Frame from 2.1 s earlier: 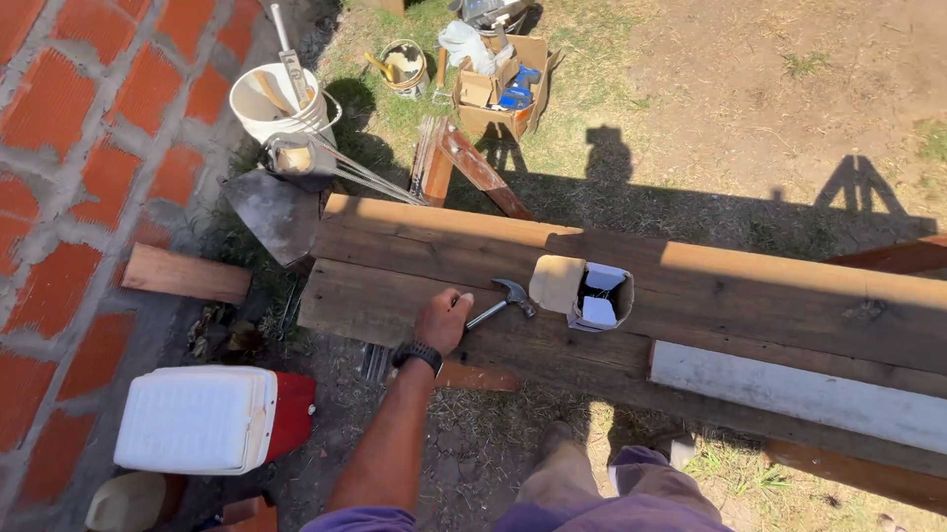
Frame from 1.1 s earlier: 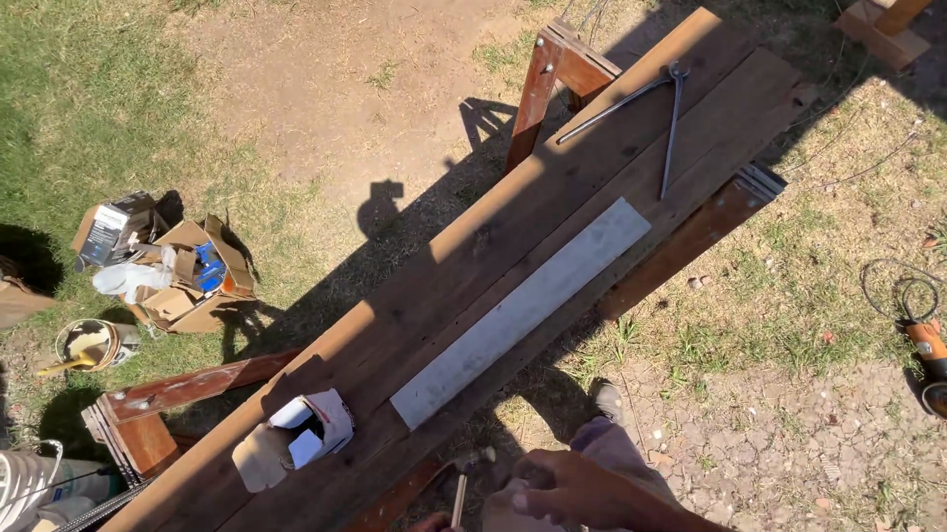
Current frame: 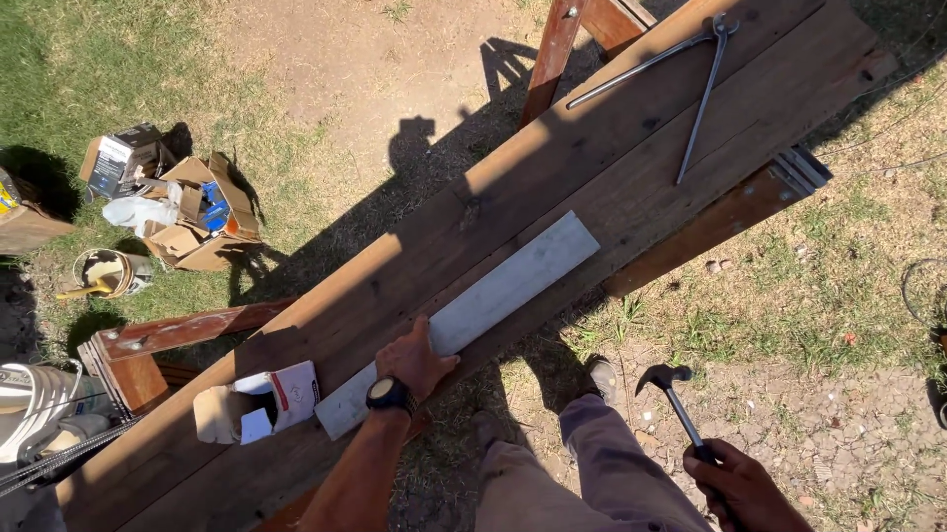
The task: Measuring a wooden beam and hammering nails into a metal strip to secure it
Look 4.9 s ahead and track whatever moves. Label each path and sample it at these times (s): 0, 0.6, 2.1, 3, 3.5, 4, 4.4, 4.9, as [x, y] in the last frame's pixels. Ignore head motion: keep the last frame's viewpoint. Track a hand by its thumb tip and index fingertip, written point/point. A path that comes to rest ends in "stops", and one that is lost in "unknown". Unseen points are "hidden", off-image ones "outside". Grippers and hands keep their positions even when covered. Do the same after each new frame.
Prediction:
claw hammer: [687, 423] [671, 417] [669, 416] [675, 420] [658, 431] [658, 415] [616, 331] [587, 312]
flat gray metal strip: [460, 322] [451, 329] [435, 341] [429, 347] stops
thin steel nail: hidden hidden hidden [504, 298] [505, 291] [528, 272] stops
left hand: [458, 360]/[421, 312] [443, 367]/[411, 324] [438, 375]/[390, 344] [505, 273]/[519, 273] [491, 293]/[486, 301] [526, 273]/[532, 270] [523, 274]/[529, 265] [517, 275]/[528, 268]
right hand: [686, 460]/[690, 466] [672, 457]/[672, 454] [669, 449]/[664, 444] [681, 465]/[674, 455] [655, 476]/[651, 466] [667, 468]/[652, 474] [626, 375]/[609, 395] [589, 351]/[586, 374]

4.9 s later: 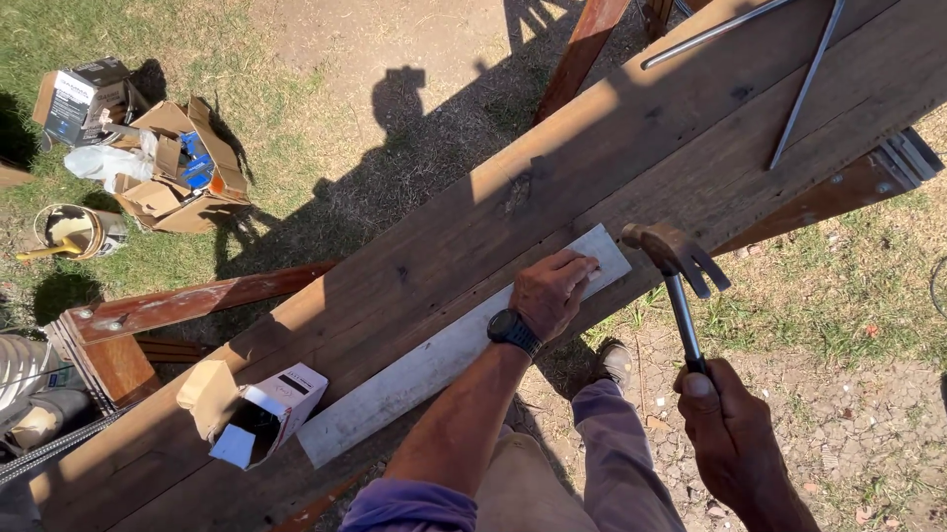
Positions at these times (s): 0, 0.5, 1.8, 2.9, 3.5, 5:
claw hammer: [685, 328] [677, 310] [869, 374] [672, 320] [809, 222] [771, 273]
left hand: [583, 272]/[597, 264] [580, 272]/[596, 268] [508, 301]/[495, 282] stops
right hand: [690, 378]/[680, 401] [691, 365]/[680, 390] [780, 430]/[759, 407] [686, 375]/[696, 411] [785, 321]/[753, 329] [757, 357]/[758, 368]

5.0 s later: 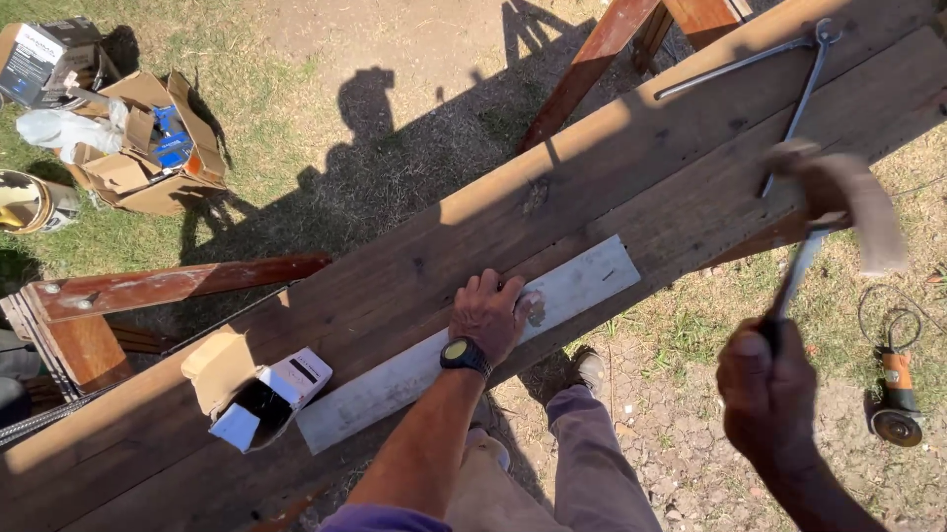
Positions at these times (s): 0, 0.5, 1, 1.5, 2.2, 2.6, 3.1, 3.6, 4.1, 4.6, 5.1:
claw hammer: [796, 273] [656, 310] [661, 315] [699, 300] [666, 269] [672, 270] [668, 273] [643, 296] [627, 315] [690, 291] [679, 279]
thin steel nail: [608, 275] [608, 275] [608, 275] [608, 275] [608, 275] [608, 275] [607, 277] [594, 293] [598, 294] [605, 275] [605, 275]
left hand: [529, 297]/[518, 281] [528, 295]/[516, 281] [528, 296]/[516, 280] [533, 303]/[515, 282] [553, 333]/[525, 277] stops
right hand: [787, 344]/[776, 357] [702, 350]/[700, 371] [688, 347]/[684, 375] [723, 357]/[707, 370] [686, 306]/[702, 321] [698, 307]/[713, 322] [694, 315]/[709, 315] [677, 336]/[690, 350] [656, 367]/[665, 373] [691, 342]/[683, 357] [695, 297]/[672, 325]

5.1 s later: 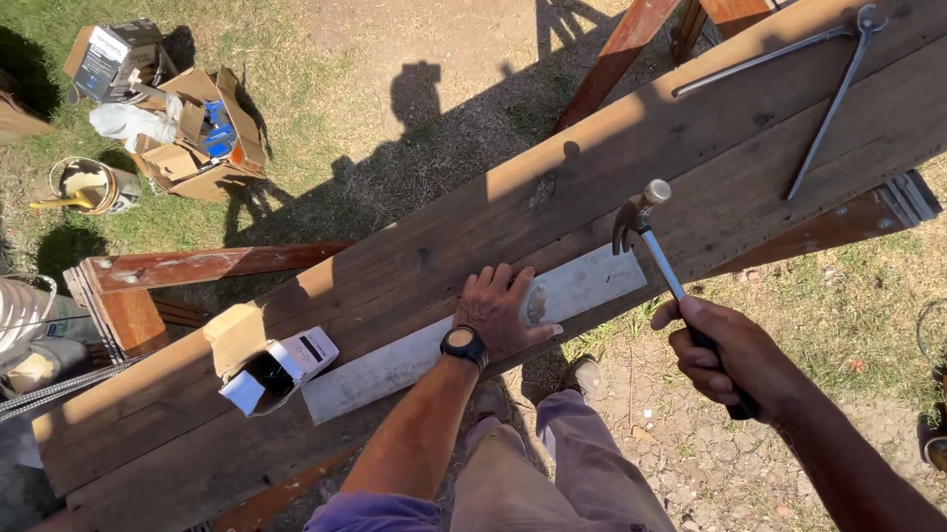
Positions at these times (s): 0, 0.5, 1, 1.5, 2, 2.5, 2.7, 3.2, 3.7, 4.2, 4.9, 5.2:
claw hammer: [672, 281] [655, 285] [662, 284] [662, 276] [648, 286] [632, 296] [633, 282] [734, 271] [740, 343] [702, 339] [665, 324] [668, 326]
thin steel nail: [610, 276] [610, 276] [614, 269] [613, 266] [609, 267] [601, 266] [597, 258] [519, 288] [583, 274] stops
left hand: [556, 329]/[531, 270] [582, 323]/[549, 262] [583, 317]/[551, 261] [613, 284]/[602, 223] [602, 279]/[591, 242] [596, 280]/[581, 252] [606, 277]/[587, 239] [514, 293]/[521, 283] [588, 278]/[587, 270] stops
right hand: [687, 300]/[662, 328] [670, 297]/[661, 330] [673, 305]/[680, 336] [676, 300]/[696, 326] [667, 316]/[682, 331] [650, 336]/[671, 338] [646, 317]/[667, 333] [711, 322]/[715, 340] [736, 396]/[733, 417] [717, 391]/[698, 395] [673, 373]/[669, 380] [674, 370]/[672, 377]

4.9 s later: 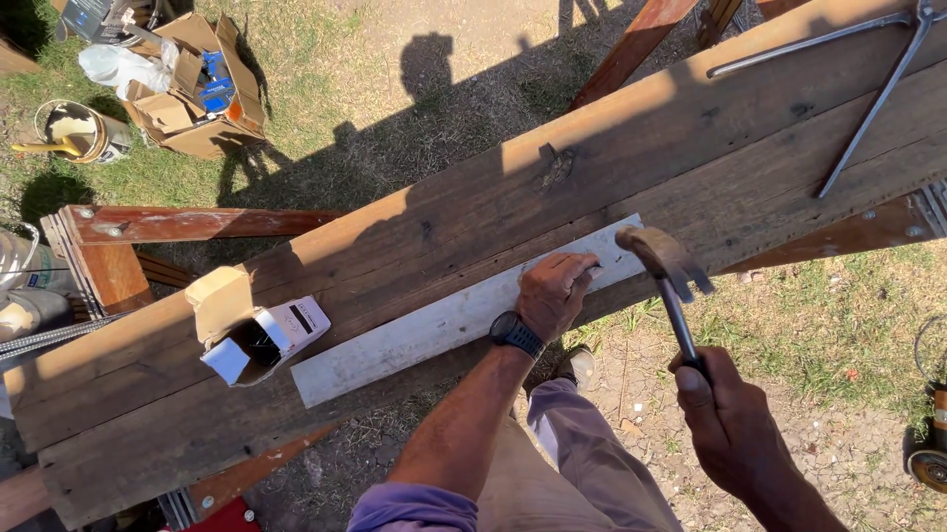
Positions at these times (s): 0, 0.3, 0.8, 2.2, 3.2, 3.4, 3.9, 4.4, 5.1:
claw hammer: [679, 321] [682, 323] [710, 323] [740, 277] [918, 298] [660, 328] [665, 323] [667, 291] [729, 315]
left hand: [595, 270]/[596, 260] [593, 269]/[597, 261] [556, 322]/[531, 253] stops
right hand: [685, 373]/[678, 380] [687, 370]/[682, 377] [736, 380]/[711, 389] [750, 348]/[728, 360] [838, 335]/[806, 351] [702, 368]/[708, 377] [691, 367]/[693, 377] [695, 355]/[696, 379] [698, 367]/[698, 367]

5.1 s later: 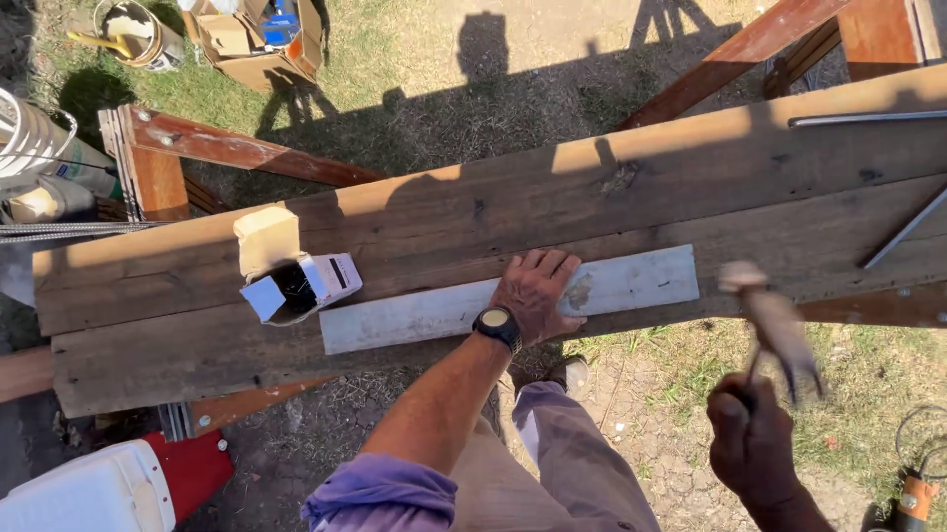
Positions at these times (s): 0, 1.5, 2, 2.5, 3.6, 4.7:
claw hammer: [762, 355] hidden hidden hidden [540, 466] [559, 378]
thin steel nail: hidden hidden hidden [279, 283] [504, 293] [492, 302]
left hand: [578, 323]/[574, 259] [307, 276]/[303, 281] [282, 291]/[286, 288] [263, 298]/[295, 284] [497, 293]/[508, 288] [490, 305]/[497, 282]

